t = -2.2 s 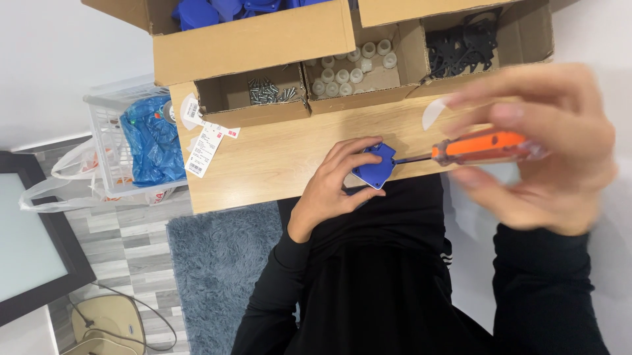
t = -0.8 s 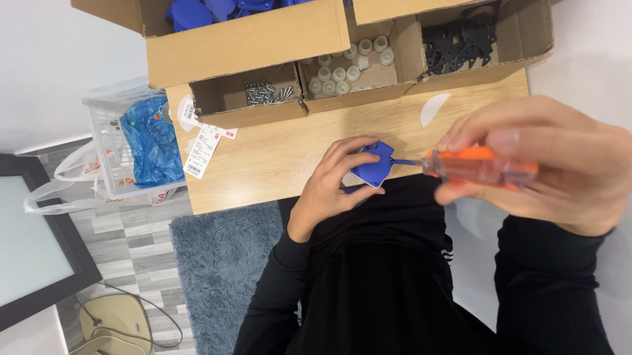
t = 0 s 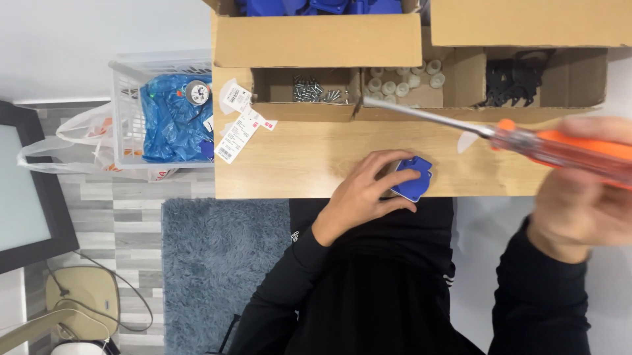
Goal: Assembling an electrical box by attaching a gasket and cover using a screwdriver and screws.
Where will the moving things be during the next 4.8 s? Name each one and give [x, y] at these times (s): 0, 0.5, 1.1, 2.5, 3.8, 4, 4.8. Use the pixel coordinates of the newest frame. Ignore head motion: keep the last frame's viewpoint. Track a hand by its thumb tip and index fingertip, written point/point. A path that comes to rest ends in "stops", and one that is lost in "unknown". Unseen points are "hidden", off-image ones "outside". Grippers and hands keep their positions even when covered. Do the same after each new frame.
orange-handled screwdriver: [518, 140] [388, 102] [383, 96] [527, 180] [562, 192] [567, 189] [539, 193]
small metal screw: hidden hidden hidden [378, 156] [427, 201] [435, 193] [448, 198]
left hand: [416, 211]/[417, 174] [413, 193]/[414, 165] [404, 189]/[415, 166] [377, 162]/[379, 150] [406, 213]/[422, 170] [390, 205]/[420, 169] [399, 208]/[419, 171]
right hand: [578, 172]/[594, 133] [384, 120]/[403, 109] [384, 113]/[401, 99] [587, 195]/outside [630, 194]/[623, 164] [610, 193]/[626, 161] [530, 214]/outside

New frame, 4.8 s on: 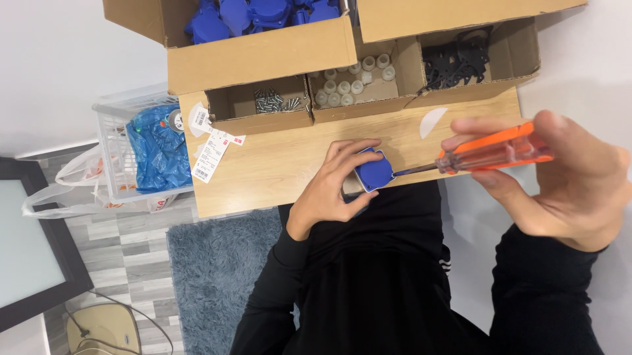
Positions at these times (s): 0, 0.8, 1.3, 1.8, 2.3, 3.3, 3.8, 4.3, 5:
orange-handled screwdriver: [469, 158] [470, 161] [472, 160] [472, 160] [471, 157] [458, 167] [459, 172] [456, 166] [455, 172]
right hand: [475, 180]/[533, 119] [498, 172]/[531, 113] [446, 161]/[512, 111] [494, 184]/[521, 115] [442, 147]/[514, 101] [441, 164]/[489, 129] [466, 199]/[486, 143] [430, 177]/[477, 124] [428, 170]/[463, 140]

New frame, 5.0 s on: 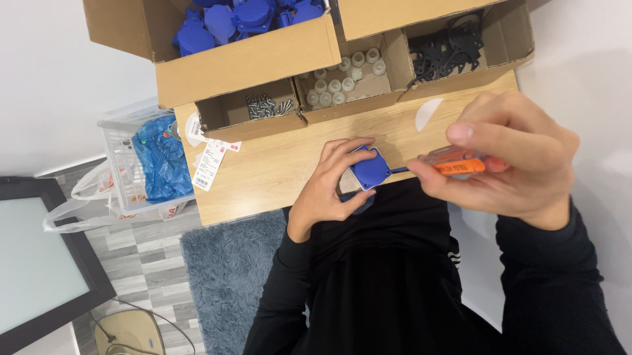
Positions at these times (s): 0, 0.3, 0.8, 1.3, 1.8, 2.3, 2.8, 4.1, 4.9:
orange-handled screwdriver: [444, 164] [441, 165] [439, 162] [447, 168] [444, 155] [441, 159] [450, 160] [455, 125] [300, 105]
left hand: [372, 196]/[375, 155] [371, 195]/[376, 156] [372, 196]/[376, 156] [373, 195]/[376, 156] [372, 195]/[375, 154] [372, 195]/[376, 154] [372, 196]/[374, 157] [382, 196]/[370, 151] [368, 173]/[357, 146]
right hand: [418, 163]/[449, 130] [419, 187]/[449, 140] [427, 179]/[453, 153] [484, 174]/[450, 139] [428, 176]/[451, 131] [446, 188]/[439, 131] [437, 190]/[462, 129] [512, 133]/[522, 87] [302, 110]/[301, 99]

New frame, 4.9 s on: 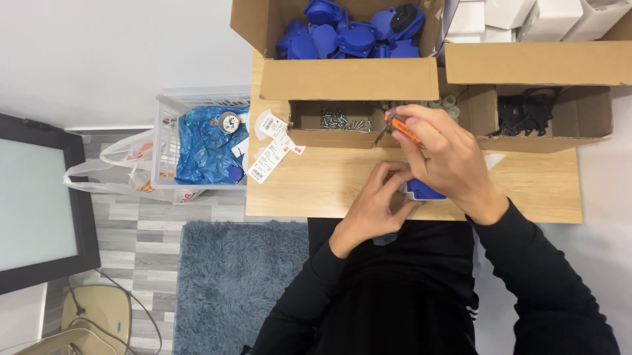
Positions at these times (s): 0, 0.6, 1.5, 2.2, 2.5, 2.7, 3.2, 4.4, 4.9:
orange-handled screwdriver: [399, 125] [445, 133] [531, 198] [538, 199] [553, 194] [563, 199] [580, 191] [543, 194] [544, 192]
electrical box with blue cover: [425, 187] [428, 188] [428, 188] [428, 188] [428, 188] [428, 190] [424, 192] [423, 201] [423, 200]
small metal screw: hidden [360, 110] [389, 179] [392, 184] [407, 194] [422, 207] [461, 207] [459, 204] [471, 203]
left hand: [419, 203]/[419, 175] [410, 195]/[402, 164] [386, 186]/[385, 169] [388, 188]/[391, 180] [401, 199]/[406, 189] [423, 225]/[426, 190] [416, 218]/[439, 184] [420, 224]/[436, 181] [422, 223]/[436, 180]
right hand: [394, 130]/[408, 120] [461, 144]/[503, 135] [586, 212]/outside [587, 212]/outside [608, 201]/outside [628, 199]/outside [605, 193]/outside [497, 177]/[616, 146] [534, 220]/[609, 152]

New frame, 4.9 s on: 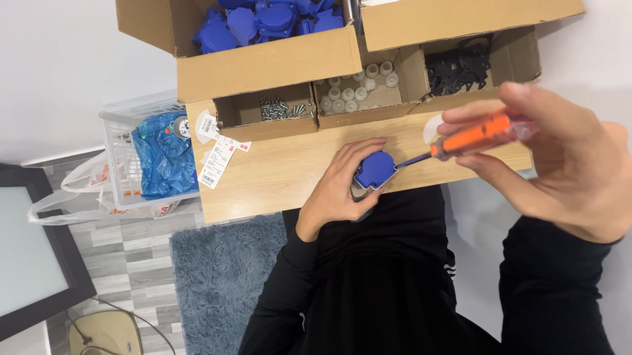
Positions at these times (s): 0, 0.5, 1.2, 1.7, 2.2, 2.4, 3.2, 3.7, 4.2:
orange-handled screwdriver: [462, 141] [465, 144] [464, 139] [467, 140] [464, 140] [460, 145] [459, 149] [454, 156] [456, 146]
right hand: [465, 170]/[505, 86] [425, 140]/[508, 79] [431, 139]/[496, 87] [458, 163]/[492, 88] [442, 154]/[488, 86] [424, 149]/[481, 91] [454, 174]/[472, 112] [405, 160]/[466, 114] [447, 171]/[467, 107]

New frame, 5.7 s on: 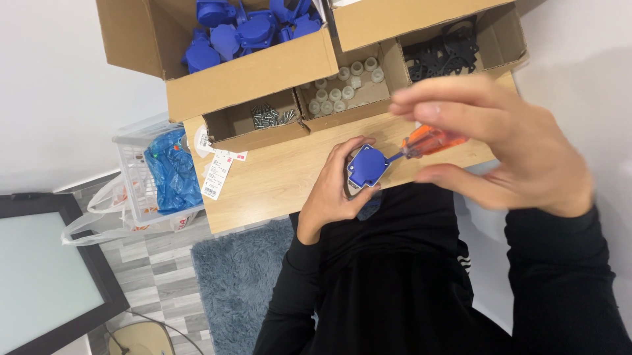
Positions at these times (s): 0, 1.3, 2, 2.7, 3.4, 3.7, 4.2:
orange-handled screwdriver: [423, 143] [466, 135] [329, 110] [325, 108] [426, 138] [452, 156] [466, 163]
small metal screw: hidden hidden hidden hidden [302, 141] [324, 168] [337, 183]
left hand: [377, 190]/[363, 137] [385, 190]/[371, 151] [379, 187]/[364, 145] [384, 187]/[365, 145] [324, 178]/[313, 151] [331, 181]/[323, 157] [345, 186]/[342, 174]
right hand: [418, 174]/[417, 114] [493, 134]/[527, 90] [349, 122]/[359, 99] [332, 119]/[351, 99] [477, 138]/[527, 118] [510, 151]/[557, 135] [524, 153]/[569, 135]

